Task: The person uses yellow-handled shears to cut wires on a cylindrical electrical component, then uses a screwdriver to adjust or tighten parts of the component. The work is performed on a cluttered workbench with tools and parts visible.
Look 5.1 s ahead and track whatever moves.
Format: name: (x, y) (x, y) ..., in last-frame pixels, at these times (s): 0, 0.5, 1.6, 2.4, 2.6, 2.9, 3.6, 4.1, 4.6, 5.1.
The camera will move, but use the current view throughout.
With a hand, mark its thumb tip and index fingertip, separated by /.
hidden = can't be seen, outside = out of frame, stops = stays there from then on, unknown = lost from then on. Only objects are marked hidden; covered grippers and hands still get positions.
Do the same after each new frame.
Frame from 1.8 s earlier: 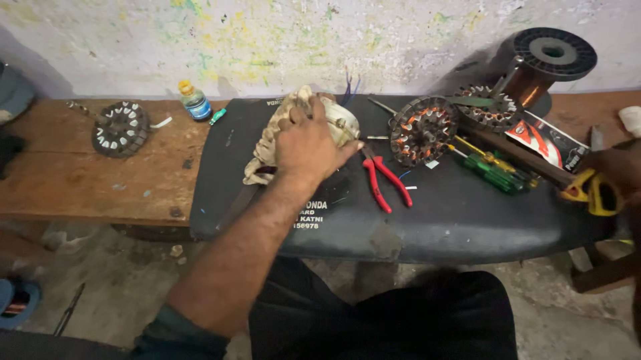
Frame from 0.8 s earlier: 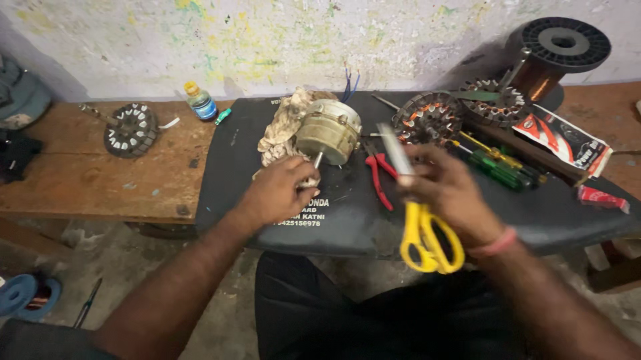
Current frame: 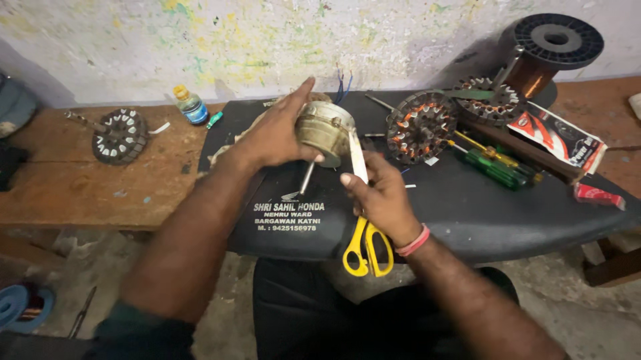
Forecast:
yellow-handled scissors: (366, 222) (398, 239) (524, 88) (491, 124) (483, 134) (470, 148) (416, 127) (421, 137) (422, 133) (420, 141)
cylindrical metal motor: (324, 133) (315, 122) (310, 126) (309, 125) (307, 126) (308, 121) (316, 131) stops
large stator with copper coils: (421, 127) (421, 127) (421, 136) (523, 131) (561, 129) stops
left hand: (318, 161)/(309, 80) (337, 145)/(284, 90) (330, 147)/(286, 103) (330, 151)/(285, 103) (328, 147)/(282, 103) (333, 135)/(282, 99) (336, 166)/(296, 105) stops
right hand: (344, 177)/(347, 158) (364, 178)/(366, 164) (429, 123)/(433, 108) unknown

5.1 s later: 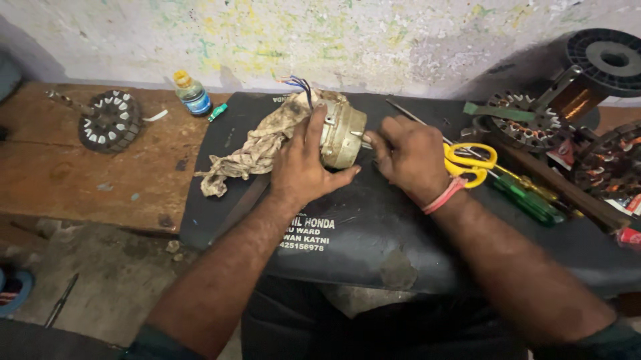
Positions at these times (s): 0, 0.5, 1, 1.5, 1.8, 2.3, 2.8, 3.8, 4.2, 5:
yellow-handled scissors: (451, 159) (455, 150) (455, 145) (456, 144) (462, 147) (450, 131) (451, 143) (446, 150) (447, 139) (441, 146)
cylindrical metal motor: (339, 135) (340, 133) (341, 128) (351, 147) (341, 137) stops
left hand: (354, 170)/(319, 104) (355, 169)/(320, 104) (352, 148)/(328, 103) (362, 114)/(360, 112) (352, 100)/(350, 86) (325, 108)/(337, 98) stops
right hand: (368, 128)/(388, 133) (370, 125)/(391, 133) (387, 129)/(388, 115) (382, 133)/(384, 117) (390, 121)/(385, 109) (368, 113)/(383, 114) (367, 130)/(386, 131) (360, 139)/(378, 143) (362, 127)/(380, 132) (358, 128)/(368, 128)

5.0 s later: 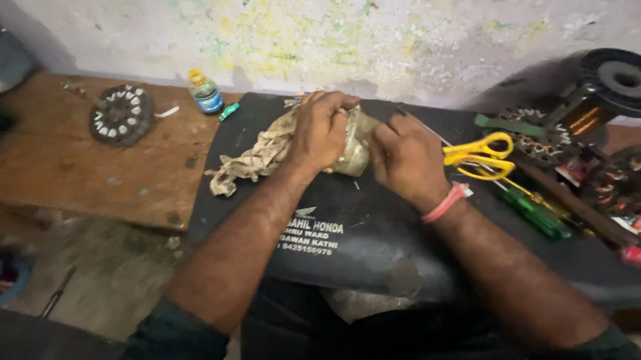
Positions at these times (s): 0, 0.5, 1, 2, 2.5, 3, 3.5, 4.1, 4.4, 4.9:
yellow-handled scissors: (454, 155) (455, 141) (450, 157) (451, 154) (449, 159) (450, 146) (452, 145) (456, 139) (459, 131) (461, 138)
right hand: (371, 133)/(381, 133) (369, 135)/(380, 136) (365, 146)/(376, 148) (366, 142)/(376, 144) (364, 138)/(376, 139) (370, 137)/(380, 137) (369, 133)/(382, 135) (372, 129)/(385, 129) (371, 122)/(386, 122) (383, 125)/(395, 124)

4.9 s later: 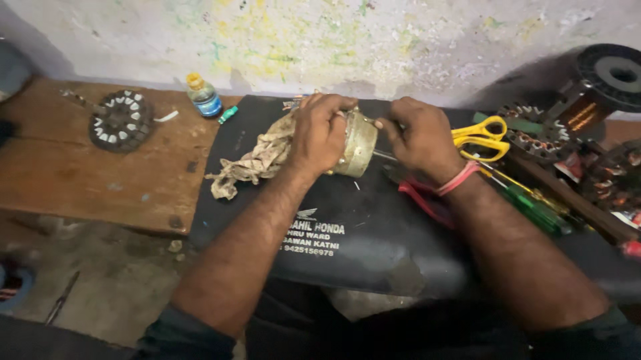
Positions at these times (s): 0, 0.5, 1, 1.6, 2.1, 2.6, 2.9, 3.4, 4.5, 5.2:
yellow-handled scissors: (459, 137) (458, 133) (457, 142) (462, 150) (463, 144) (458, 156) (457, 153) (459, 160) (458, 149) (457, 150)
right hand: (381, 125)/(393, 123) (384, 124)/(375, 119) (385, 130)/(382, 126) (393, 137)/(383, 127) (392, 136)/(384, 130) (391, 143)/(384, 135) (390, 143)/(380, 132) (392, 148)/(384, 135) (388, 145)/(376, 130) (389, 147)/(383, 137)

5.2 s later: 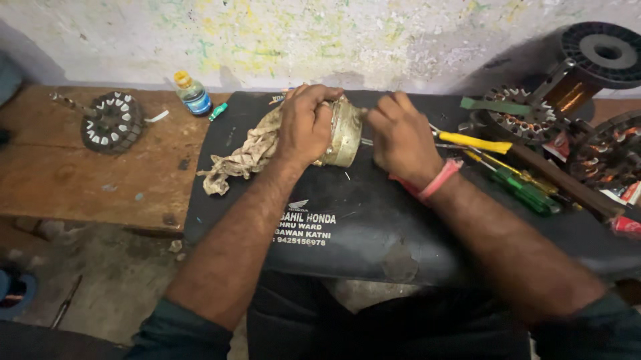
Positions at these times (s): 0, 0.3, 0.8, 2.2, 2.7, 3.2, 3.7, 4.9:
right hand: (380, 137)/(372, 128) (380, 138)/(370, 127) (372, 149)/(363, 132) (373, 148)/(358, 134) (377, 139)/(363, 125) (377, 136)/(362, 122) (377, 143)/(363, 131) (376, 145)/(361, 131)

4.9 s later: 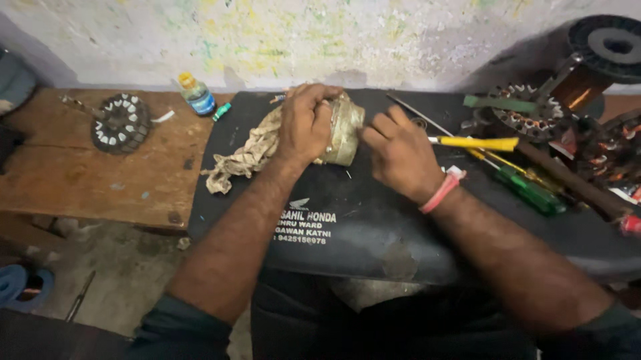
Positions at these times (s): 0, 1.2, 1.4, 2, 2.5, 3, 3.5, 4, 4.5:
yellow-handled scissors: (447, 141) (456, 144) (452, 142) (482, 146) (477, 145) (471, 155) (455, 150) (446, 137) (445, 135)
cylindrical metal motor: (340, 132) (333, 128) (337, 128) (336, 119) (336, 128) (337, 136) (344, 129) (340, 139) (342, 137)
left hand: (322, 108)/(336, 96) (358, 136)/(362, 110) (365, 137)/(363, 125) (368, 181)/(366, 142) (387, 186)/(379, 157) (366, 132)/(342, 82) (365, 144)/(345, 99) (361, 170)/(330, 110) (358, 172)/(333, 116)
right hand: (376, 146)/(360, 131) (389, 130)/(387, 118) (382, 137)/(386, 130) (418, 103)/(420, 96) (409, 108)/(409, 99) (405, 116)/(395, 100) (386, 126)/(380, 112) (380, 134)/(369, 119) (375, 136)/(366, 125)

